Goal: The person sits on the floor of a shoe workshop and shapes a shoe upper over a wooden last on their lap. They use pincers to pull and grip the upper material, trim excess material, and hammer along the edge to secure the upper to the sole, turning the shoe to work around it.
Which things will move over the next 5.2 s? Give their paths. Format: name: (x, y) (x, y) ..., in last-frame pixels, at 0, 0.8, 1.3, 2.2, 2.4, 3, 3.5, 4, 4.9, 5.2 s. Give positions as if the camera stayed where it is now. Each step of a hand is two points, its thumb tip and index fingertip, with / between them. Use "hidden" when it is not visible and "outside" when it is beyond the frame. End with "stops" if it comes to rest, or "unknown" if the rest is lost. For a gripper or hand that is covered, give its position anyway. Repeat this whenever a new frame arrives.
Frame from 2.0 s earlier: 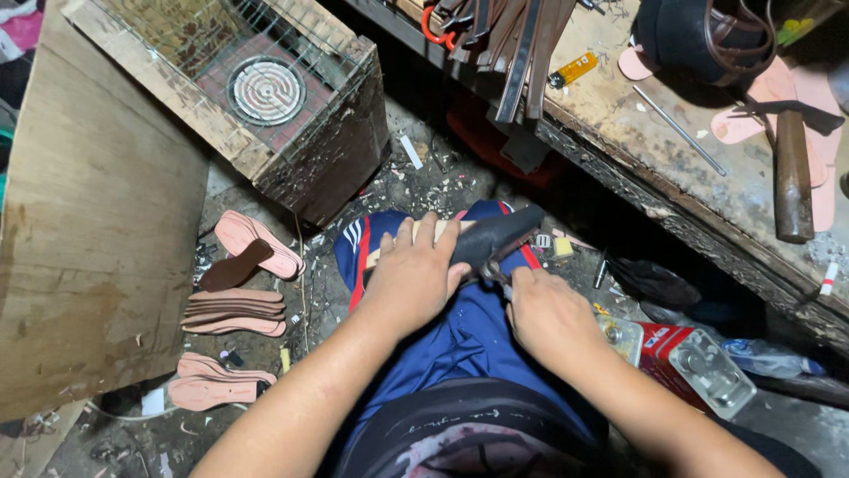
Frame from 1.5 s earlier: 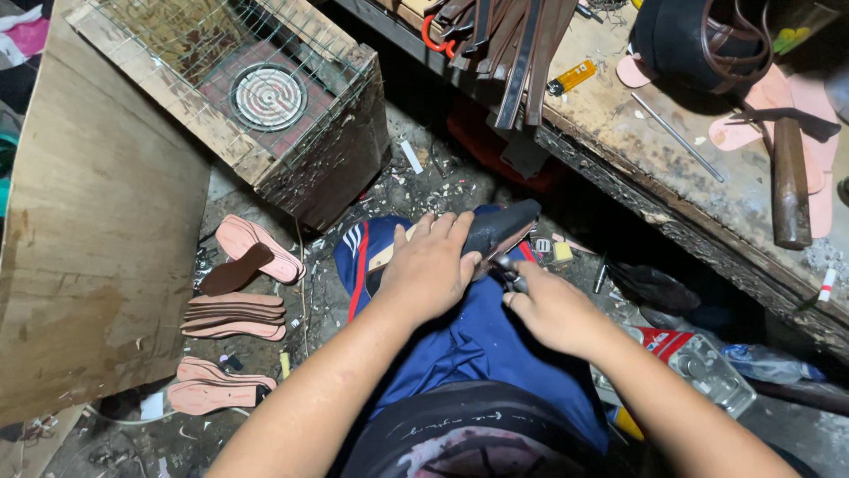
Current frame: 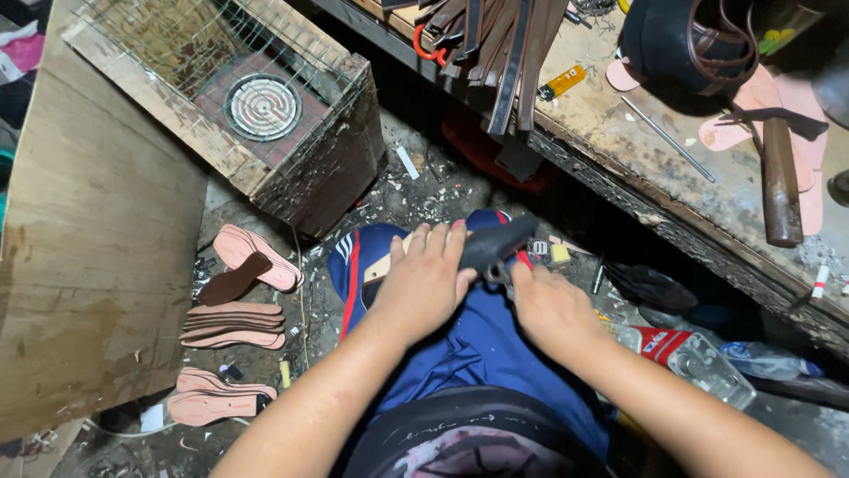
metal pincers with grey handles: (505, 281) (535, 291) (507, 270) (509, 269) (508, 270) (521, 311) (516, 267) (528, 279) (680, 184) (694, 186)
left hand: (472, 277)/(458, 220) (476, 273)/(469, 225) (475, 266)/(467, 216) (479, 260)/(468, 219) (481, 265)/(471, 223) (484, 265)/(474, 222) (486, 252)/(468, 222) (492, 272)/(473, 234) (498, 253)/(475, 232) (497, 248)/(475, 222)
right hand: (520, 290)/(522, 281) (513, 296)/(500, 287) (530, 282)/(522, 262) (510, 292)/(519, 260) (517, 289)/(526, 272) (509, 292)/(501, 302) (507, 279)/(519, 274) (507, 294)/(527, 311) (664, 201)/(693, 168) (700, 172)/(726, 157)

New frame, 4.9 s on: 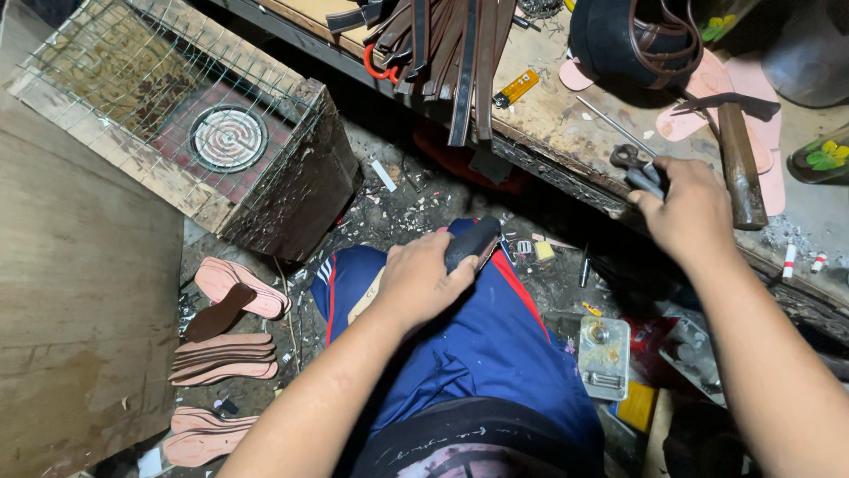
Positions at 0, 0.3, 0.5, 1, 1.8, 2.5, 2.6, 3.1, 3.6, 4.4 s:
black shoe on wooden last: (454, 252) (452, 248) (439, 269) (437, 282) (419, 278) (428, 283) (442, 290) (440, 253) (377, 270) (409, 273)
hammer with wooden handle: (739, 157) (739, 157) (737, 152) (562, 250) (478, 291) (491, 325) (518, 353) (547, 374) (527, 371) (542, 384)
left hand: (473, 264)/(449, 243) (472, 258)/(448, 234) (455, 292)/(427, 233) (446, 295)/(449, 251) (404, 304)/(396, 262) (399, 333)/(398, 262) (418, 329)/(417, 259) (446, 272)/(416, 211) (329, 298)/(328, 269) (419, 272)/(411, 251)
right hand: (632, 194)/(656, 159) (663, 162)/(687, 145) (708, 157)/(749, 140) (560, 279)/(559, 268) (482, 317)/(500, 293) (483, 357)/(496, 351) (512, 380)/(517, 367) (533, 403)/(534, 394) (524, 404)/(542, 375) (635, 196)/(655, 153)

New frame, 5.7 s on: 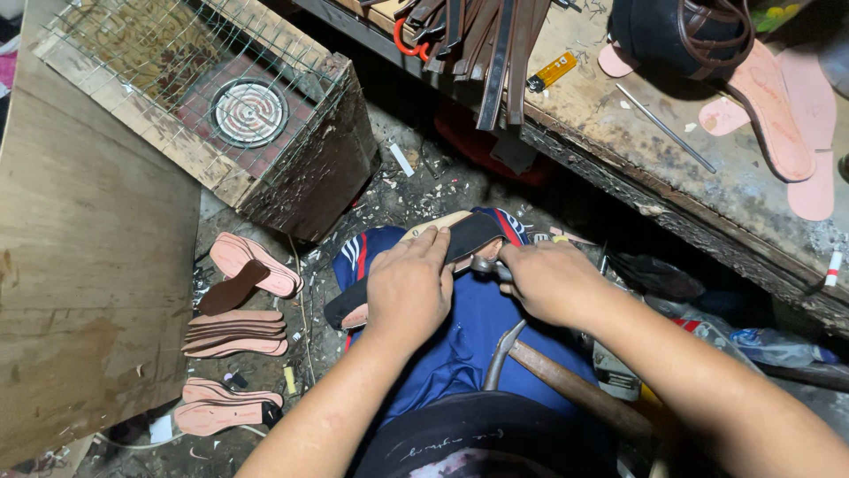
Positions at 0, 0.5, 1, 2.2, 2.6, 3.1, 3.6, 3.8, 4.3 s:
black shoe on wooden last: (438, 252) (436, 247) (444, 245) (420, 260) (420, 254) (415, 254) (424, 249) (427, 253) (413, 262)
metal pincers with grey handles: (501, 272) (491, 263) (479, 269) (744, 171) (609, 220) (447, 314) (436, 294) (440, 297) (492, 297)
hammer with wooden handle: (564, 382) (564, 382) (564, 382) (769, 166) (741, 201) stops
left hand: (447, 270)/(442, 229) (438, 258)/(431, 226) (454, 250)/(439, 231) (391, 291)/(384, 245) (402, 299)/(386, 245) (418, 317)/(390, 261) (411, 305)/(397, 241) (406, 301)/(410, 247) (375, 326)/(374, 274)
right hand: (499, 291)/(506, 263) (480, 278)/(501, 262) (507, 282)/(506, 270) (709, 177)/(758, 173) (585, 249)/(582, 240) (446, 331)/(443, 301) (420, 296)/(435, 271) (435, 312)/(440, 286) (481, 318)/(481, 288)

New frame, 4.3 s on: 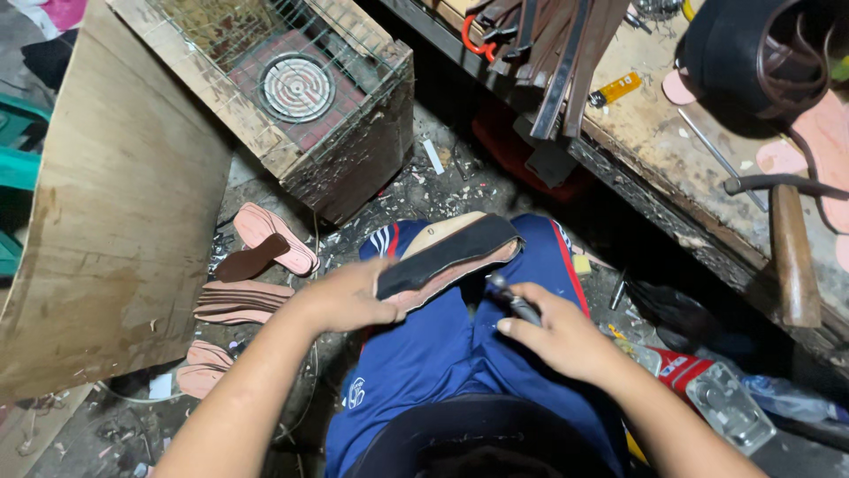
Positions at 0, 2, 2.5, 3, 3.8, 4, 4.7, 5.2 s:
black shoe on wooden last: (443, 259) (274, 94) (279, 94) (261, 108) (454, 265) (471, 262) (482, 263) (489, 254)
metal pincers with grey handles: (520, 305) hidden hidden hidden (567, 323) (550, 324) (526, 307) (514, 294)
left hand: (398, 316)/(402, 265) (214, 113)/(236, 103) (267, 113)/(252, 111) (258, 160)/(232, 141) (385, 299)/(416, 250) (425, 300)/(439, 239) (476, 286)/(483, 245) (493, 265)/(482, 239)

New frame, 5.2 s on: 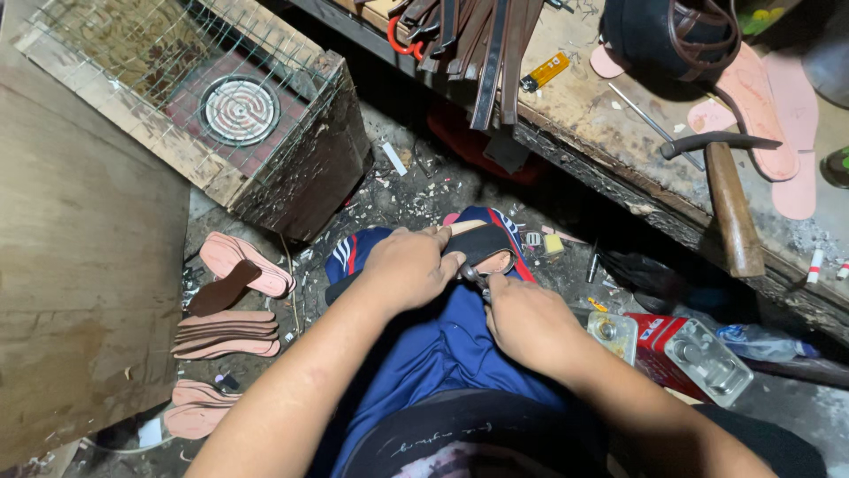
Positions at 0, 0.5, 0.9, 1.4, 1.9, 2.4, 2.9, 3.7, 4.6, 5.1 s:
black shoe on wooden last: (451, 250) (448, 250) (444, 253) (415, 259) (416, 255) (417, 260) (419, 254) (423, 251) (430, 244) (432, 244)
metal pincers with grey handles: (482, 285) (489, 300) (473, 285) (442, 307) (433, 313) (423, 309) (434, 295) (437, 293) (507, 366) (527, 367)
left hand: (456, 261)/(443, 235) (460, 268)/(440, 245) (435, 280)/(435, 234) (392, 310)/(377, 258) (405, 322)/(401, 267) (397, 309)/(399, 263) (396, 294)/(398, 255) (409, 284)/(413, 247) (429, 257)/(403, 235) (440, 271)/(401, 250)
right hand: (490, 309)/(502, 295) (501, 316)/(511, 301) (476, 299)/(488, 288) (443, 332)/(440, 311) (436, 328)/(437, 304) (436, 335)/(445, 311) (446, 317)/(453, 295) (455, 310)/(464, 297) (512, 390)/(492, 332) (697, 225)/(748, 199)

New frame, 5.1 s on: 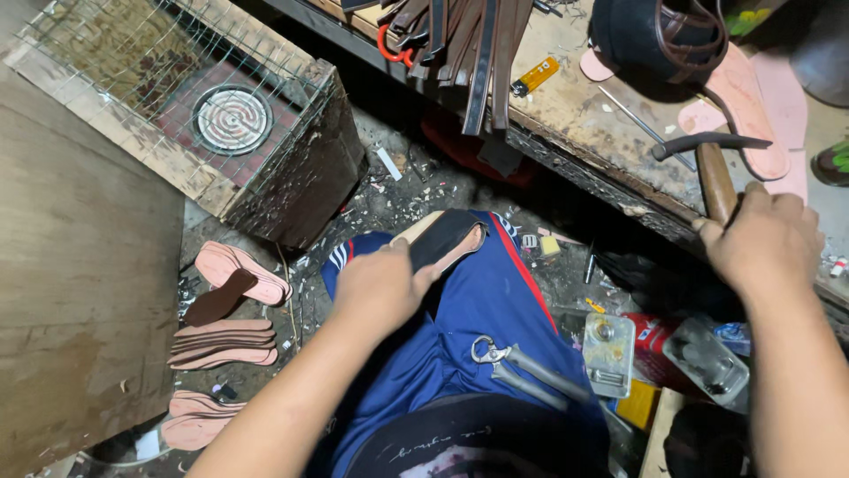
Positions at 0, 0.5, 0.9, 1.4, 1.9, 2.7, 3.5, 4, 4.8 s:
black shoe on wooden last: (427, 250) (414, 280) (413, 283) (411, 285) (409, 273) (413, 268) (405, 256) (400, 243) (405, 299)
hammer with wooden handle: (719, 193) (582, 261) (502, 282) (464, 305) (522, 271) (477, 345) (436, 290) (688, 192) (721, 205)
left hand: (435, 276)/(396, 256) (379, 311)/(382, 297) (384, 310)/(383, 296) (387, 314)/(384, 301) (375, 297)/(381, 291) (376, 291)/(385, 288) (375, 309)/(358, 262) (401, 278)/(383, 211) (359, 255)/(428, 264)
right hand: (690, 225)/(740, 198) (569, 297)/(593, 268) (503, 308)/(518, 273) (443, 323)/(447, 281) (525, 300)/(537, 270) (456, 355)/(462, 328) (453, 318)/(443, 268) (686, 224)/(705, 188) (537, 383)/(536, 344)

